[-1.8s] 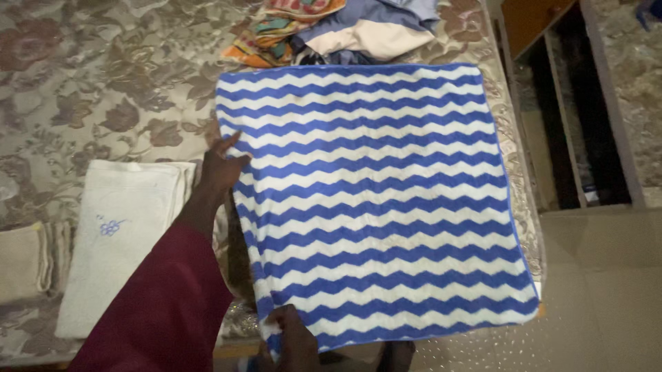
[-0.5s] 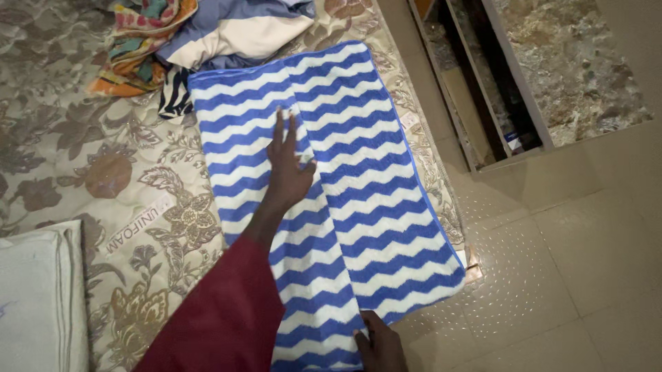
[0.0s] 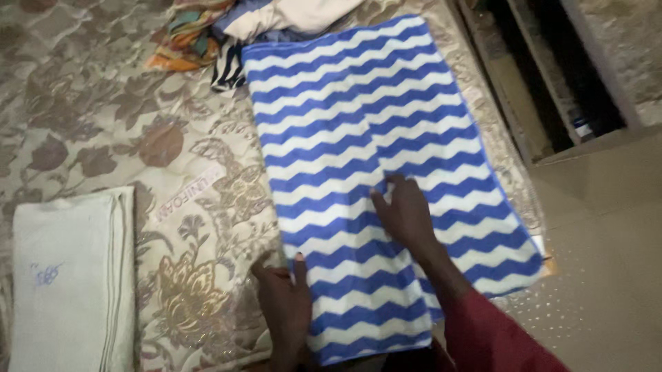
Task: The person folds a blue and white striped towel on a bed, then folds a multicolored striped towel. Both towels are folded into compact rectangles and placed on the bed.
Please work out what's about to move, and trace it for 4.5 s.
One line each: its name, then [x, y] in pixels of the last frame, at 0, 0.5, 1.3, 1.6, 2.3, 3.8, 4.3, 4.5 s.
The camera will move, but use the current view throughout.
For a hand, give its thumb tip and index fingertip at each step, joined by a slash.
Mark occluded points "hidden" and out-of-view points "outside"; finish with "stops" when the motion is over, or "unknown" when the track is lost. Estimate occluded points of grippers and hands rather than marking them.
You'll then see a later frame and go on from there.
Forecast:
blue and white zigzag striped towel: [374, 181] [381, 208] [382, 231] [383, 225] [385, 228] [379, 214] [375, 219] [382, 214]
left hand: [304, 261]/[274, 257] [337, 312]/[301, 278] [342, 362]/[334, 321] [340, 357]/[336, 314] [344, 362]/[330, 311] [396, 361]/[403, 324] [373, 331]/[359, 291] [385, 337]/[348, 291]
right hand: [373, 194]/[390, 178] [377, 133]/[383, 127] [400, 242]/[408, 212] [411, 251]/[435, 226] [436, 304]/[438, 253] [382, 189]/[395, 178] [346, 209]/[345, 178] [362, 190]/[377, 157]

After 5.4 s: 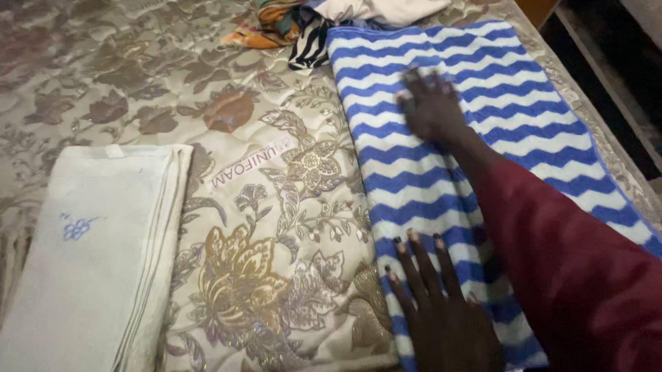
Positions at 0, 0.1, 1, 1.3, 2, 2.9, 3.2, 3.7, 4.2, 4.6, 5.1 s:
blue and white zigzag striped towel: [465, 181] [454, 177] [460, 164] [479, 179] [466, 189] [458, 157] [485, 175] [441, 175] [428, 171] [426, 171] [409, 167]
left hand: [476, 294]/[434, 242] [484, 286]/[435, 244] [489, 283]/[425, 243] [510, 306]/[448, 252] [630, 330]/[599, 283] [518, 90]/[512, 66] [474, 71]/[477, 60] [417, 90]/[398, 82] [371, 37]/[358, 41] [376, 60]/[363, 53] [347, 53]/[346, 33]
right hand: [403, 102]/[411, 78] [414, 66]/[442, 43] [412, 97]/[420, 69] [559, 146]/[603, 122] [647, 264]/[654, 256] outside/[635, 250] outside/[623, 264] [570, 284]/[527, 282] [497, 294]/[514, 313] [475, 299]/[488, 322] [453, 314]/[436, 311]

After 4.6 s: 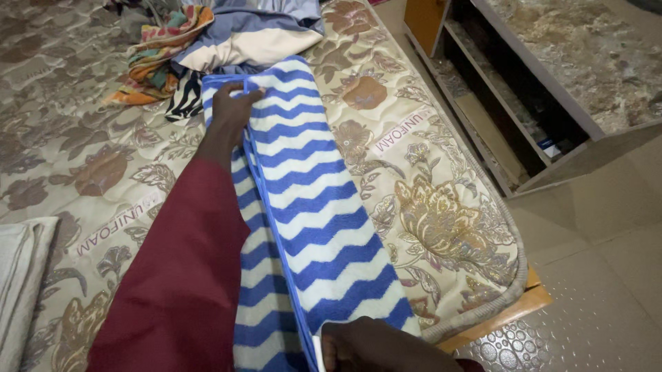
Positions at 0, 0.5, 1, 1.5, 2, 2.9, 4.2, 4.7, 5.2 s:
blue and white zigzag striped towel: [300, 207] [290, 202] [292, 197] [295, 193] [287, 216] [296, 233] [281, 237] [293, 220] [295, 224]
left hand: [260, 96]/[250, 88] [238, 88]/[236, 68] [240, 76]/[237, 76] [235, 99]/[220, 86] [286, 240]/[250, 211] [298, 356]/[259, 317] [297, 330]/[262, 288] [268, 320]/[260, 280] [302, 327]/[285, 304]
right hand: [326, 340]/[334, 364] [306, 358]/[297, 353] [309, 355]/[305, 355] [302, 350]/[297, 355] [306, 244]/[313, 206] [373, 281]/[394, 241] [257, 184]/[283, 168] [290, 146]/[296, 149] [294, 131]/[300, 136]

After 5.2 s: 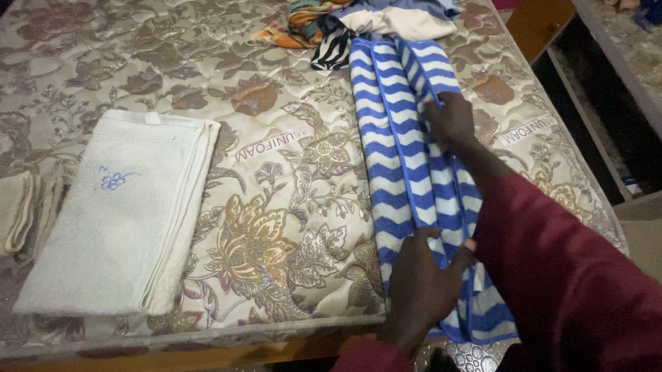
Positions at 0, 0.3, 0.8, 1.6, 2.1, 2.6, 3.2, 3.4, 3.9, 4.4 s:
blue and white zigzag striped towel: [432, 178] [420, 183] [423, 173] [407, 171] [398, 154] [401, 147] [419, 165] [419, 175] [447, 177] [433, 184]
left hand: [467, 247]/[435, 233] [445, 254]/[426, 250] [437, 253]/[424, 254] [431, 256]/[416, 259] [430, 255]/[413, 258] [430, 259]/[414, 262] [433, 272]/[406, 246] [427, 281]/[395, 241] [483, 261]/[479, 210] [422, 242]/[384, 205]
right hand: [429, 104]/[429, 110] [394, 121]/[405, 112] [395, 111]/[397, 105] [386, 65]/[387, 45] [391, 54]/[392, 24] [386, 43]/[377, 29] [365, 99]/[362, 79] [430, 145]/[445, 112] [480, 249]/[501, 210] [490, 276]/[516, 269]

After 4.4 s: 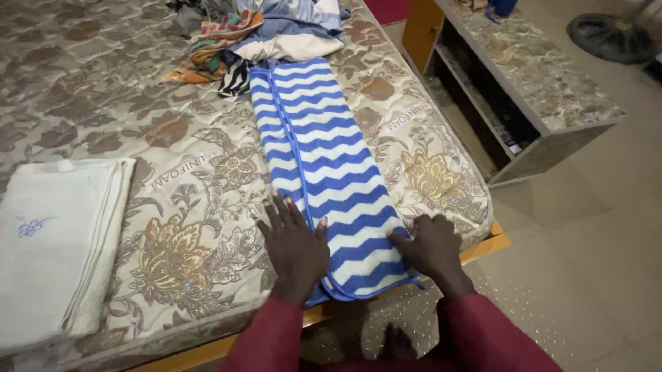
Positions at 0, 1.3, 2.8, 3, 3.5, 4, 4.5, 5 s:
left hand: [326, 220]/[291, 195] [332, 68]/[328, 66] [315, 240]/[308, 231] [330, 275]/[323, 258] [305, 265]/[258, 233] [359, 254]/[325, 208] stops
right hand: [392, 238]/[417, 229] [367, 244]/[360, 216] [385, 202]/[396, 189] [388, 223]/[406, 217] [402, 209]/[414, 209] [367, 201]/[366, 192] [398, 171]/[395, 173] [500, 140]/[501, 141]

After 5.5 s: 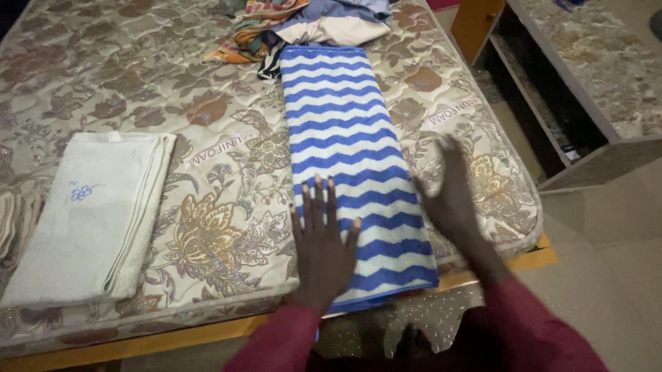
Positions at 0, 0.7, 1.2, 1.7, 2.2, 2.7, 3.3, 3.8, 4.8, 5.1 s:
left hand: [358, 223]/[329, 184] [332, 255]/[296, 217] [328, 175]/[308, 151] [341, 131]/[333, 104] [293, 99]/[268, 79] [323, 85]/[318, 61] [278, 68]/[257, 52] [294, 137]/[281, 125] [326, 170]/[329, 182] [307, 121]/[300, 126]
right hand: [412, 183]/[439, 143] [359, 280]/[364, 243] [370, 176]/[380, 148] [342, 136]/[344, 110] [373, 101]/[390, 80] [328, 86]/[327, 66] [376, 68]/[387, 51] [401, 138]/[405, 118] [360, 265]/[356, 208] [348, 268]/[328, 227]

